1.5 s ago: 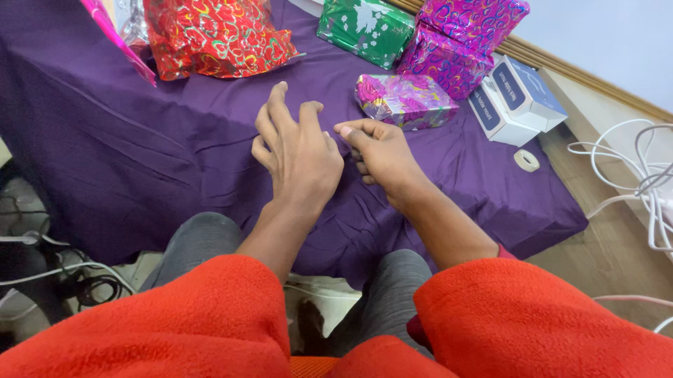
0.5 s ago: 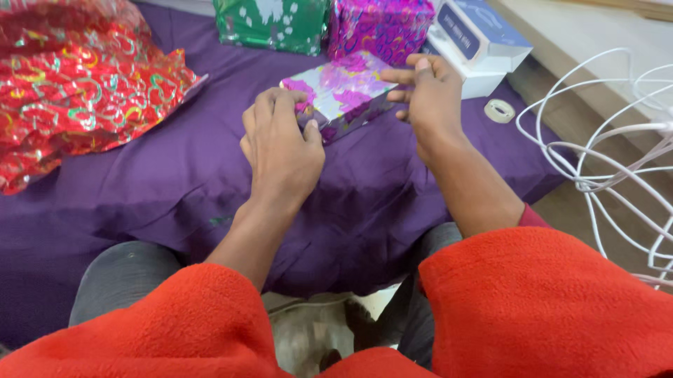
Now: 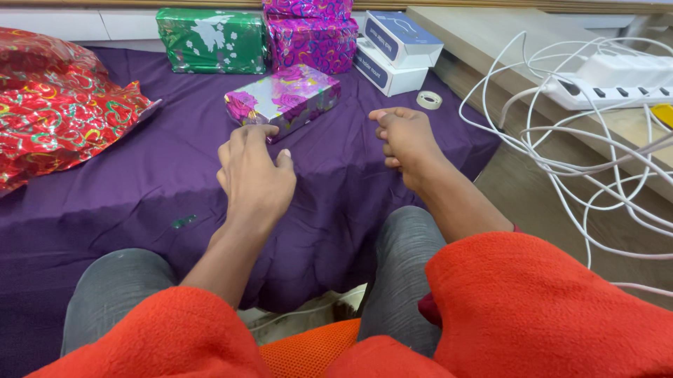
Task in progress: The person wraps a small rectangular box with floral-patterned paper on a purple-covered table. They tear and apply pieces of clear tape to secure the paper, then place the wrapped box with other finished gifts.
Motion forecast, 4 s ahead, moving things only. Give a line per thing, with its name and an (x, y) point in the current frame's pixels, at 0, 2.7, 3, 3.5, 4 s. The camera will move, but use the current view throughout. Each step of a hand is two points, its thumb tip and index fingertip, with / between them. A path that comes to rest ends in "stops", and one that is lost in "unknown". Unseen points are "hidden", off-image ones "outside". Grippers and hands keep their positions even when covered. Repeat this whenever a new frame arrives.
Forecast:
red and pink foil wrapping paper bunch: (58, 105) (39, 126) (174, 81) (178, 98) outside
left hand: (286, 156)/(272, 130) outside (192, 88)/(206, 63) (221, 129)/(226, 75) outside
right hand: (381, 116)/(372, 117) (302, 93)/(293, 98) (250, 36)/(243, 61) (235, 84)/(238, 103) (254, 67)/(243, 86)

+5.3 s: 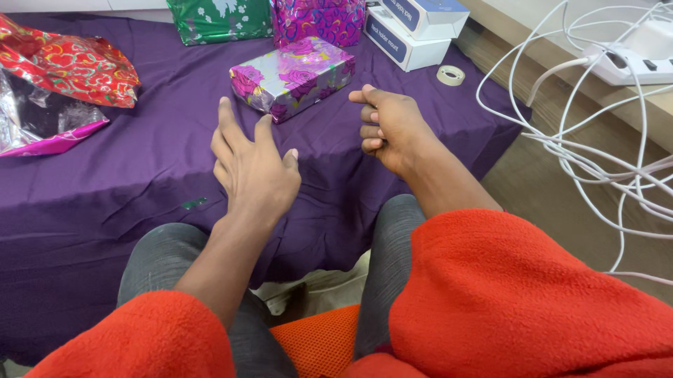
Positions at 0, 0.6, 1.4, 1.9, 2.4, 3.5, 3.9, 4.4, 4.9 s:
roll of clear tape: (450, 75) (450, 75) (450, 75) (450, 75) (450, 75) (450, 75) (450, 75) (441, 70) outside
left hand: (295, 156)/(263, 117) (289, 151)/(260, 116) (257, 166)/(228, 138) (261, 171)/(233, 147) (258, 168)/(220, 145) (263, 174)/(230, 151) (299, 123)/(280, 85) (336, 103)/(323, 72) (363, 70)/(345, 56)
right hand: (369, 88)/(354, 99) (365, 76)/(350, 89) (350, 71)/(337, 85) (348, 66)/(333, 80) (333, 69)/(322, 84) (342, 92)/(336, 104) (439, 55)/(444, 57) (437, 86)/(449, 87) (386, 45)/(392, 48)

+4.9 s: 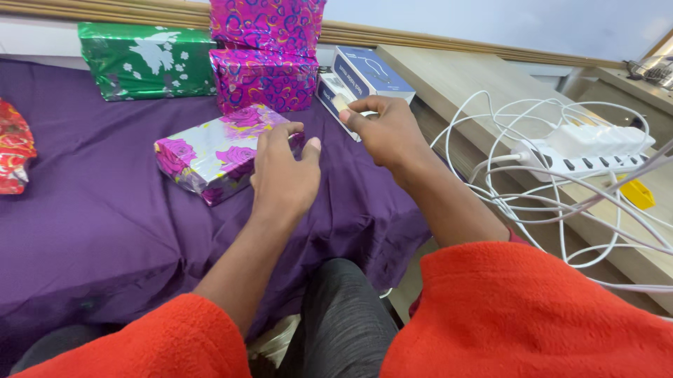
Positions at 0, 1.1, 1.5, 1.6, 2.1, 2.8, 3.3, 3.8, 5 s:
roll of clear tape: (343, 106) hidden outside outside hidden hidden hidden hidden hidden
left hand: (316, 139)/(298, 121) (162, 109)/(175, 101) (157, 126)/(168, 128) (154, 135)/(162, 131) (149, 200)/(137, 172) (101, 226)/(148, 193) (164, 168)/(175, 177) unknown
right hand: (341, 116)/(346, 115) (170, 140)/(172, 104) (167, 154)/(177, 131) (174, 156)/(179, 134) (197, 207)/(204, 170) (150, 319)/(197, 261) unknown

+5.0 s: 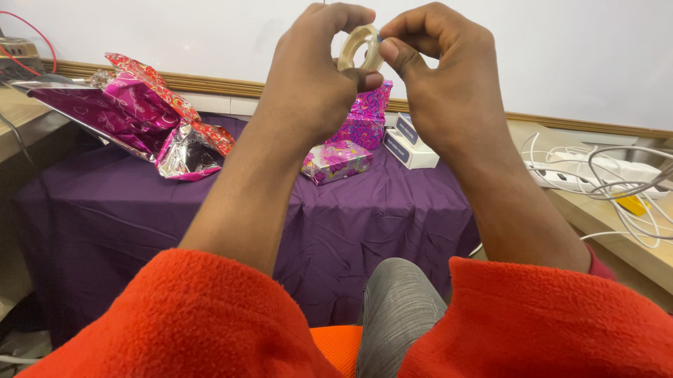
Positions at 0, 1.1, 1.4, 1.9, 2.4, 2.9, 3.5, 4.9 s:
roll of clear tape: (360, 53) (363, 43) (356, 39) (346, 84) (301, 63) (292, 103) (317, 110) (327, 163)
small metal cutter blade: hidden hidden hidden hidden hidden (335, 114) (323, 93) (335, 142)
left hand: (371, 75)/(368, 11) (365, 69)/(374, 23) (372, 66)/(362, 13) (349, 105)/(356, 55) (280, 48)/(297, 46) (276, 89)/(288, 90) (301, 96)/(313, 98) (313, 153)/(329, 154)
right hand: (383, 50)/(390, 39) (390, 44)/(388, 40) (379, 42)/(383, 38) (367, 84)/(371, 78) (362, 123)/(367, 136) (341, 106)/(334, 94) (331, 85)/(328, 88) (342, 144)/(341, 136)

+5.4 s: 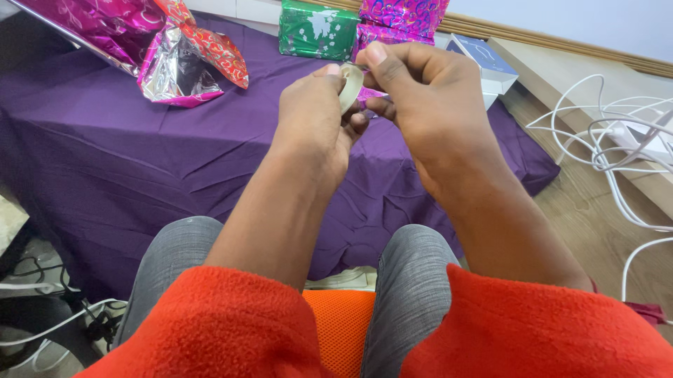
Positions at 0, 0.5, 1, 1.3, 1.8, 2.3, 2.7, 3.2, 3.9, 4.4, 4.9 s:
roll of clear tape: (349, 88) (379, 8) (404, 8) (403, 7) (379, 9) (311, 107) (324, 135) (345, 136) (372, 134) (429, 48) (436, 19)
small metal cutter blade: (361, 66) outside hidden hidden hidden (392, 133) (390, 124) hidden hidden (392, 139) (392, 139)
left hand: (334, 65)/(356, 67) outside outside outside outside (300, 87)/(312, 89) (318, 118)/(326, 114) (338, 117)/(348, 120) (363, 108)/(372, 112) outside/(424, 6) outside
right hand: (379, 51)/(366, 59) outside outside outside outside (398, 124)/(393, 120) (399, 132)/(397, 122) (361, 135)/(356, 130) (385, 108)/(379, 119) outside/(448, 22) outside

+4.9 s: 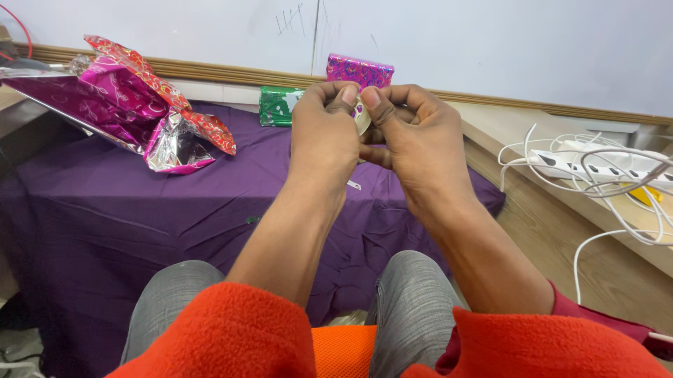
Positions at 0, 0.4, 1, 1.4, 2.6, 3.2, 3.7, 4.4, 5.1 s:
roll of clear tape: (361, 113) (349, 127) (328, 162) (322, 192) (348, 201) (338, 215) (347, 202) (351, 175) (329, 214)
left hand: (348, 91)/(353, 95) (341, 103)/(346, 103) (327, 138)/(333, 150) (318, 167)/(325, 174) (342, 171)/(355, 177) (330, 191)/(338, 201) (339, 174)/(354, 183) (357, 141)/(356, 150) (340, 189)/(336, 197)
right hand: (369, 94)/(367, 101) (357, 108)/(358, 117) (344, 146)/(343, 148) (342, 179)/(340, 184) (371, 188)/(368, 186) (356, 201)/(355, 206) (368, 187)/(367, 191) (385, 166)/(373, 167) (362, 211)/(352, 215)

